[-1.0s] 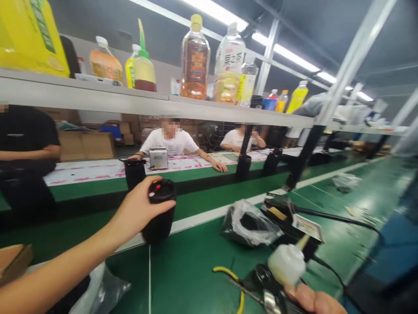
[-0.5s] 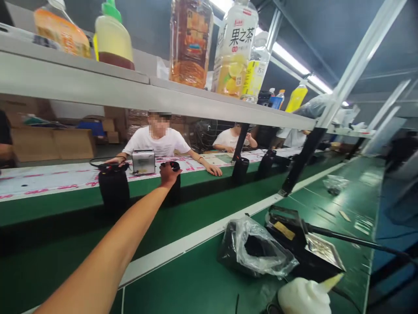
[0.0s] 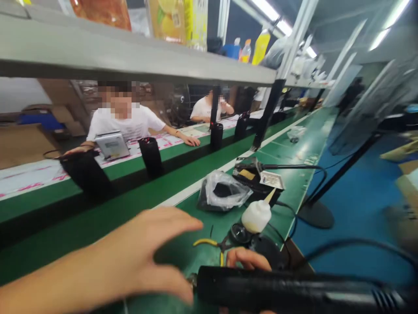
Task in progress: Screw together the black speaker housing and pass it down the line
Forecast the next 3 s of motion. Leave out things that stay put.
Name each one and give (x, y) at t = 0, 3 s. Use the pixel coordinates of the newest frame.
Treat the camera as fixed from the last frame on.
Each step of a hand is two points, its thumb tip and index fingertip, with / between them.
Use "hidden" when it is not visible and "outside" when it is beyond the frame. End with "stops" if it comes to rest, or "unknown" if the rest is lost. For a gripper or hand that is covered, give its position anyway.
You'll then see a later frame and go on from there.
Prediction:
black electric screwdriver: (287, 290) outside
left hand: (192, 268)/(198, 221) outside

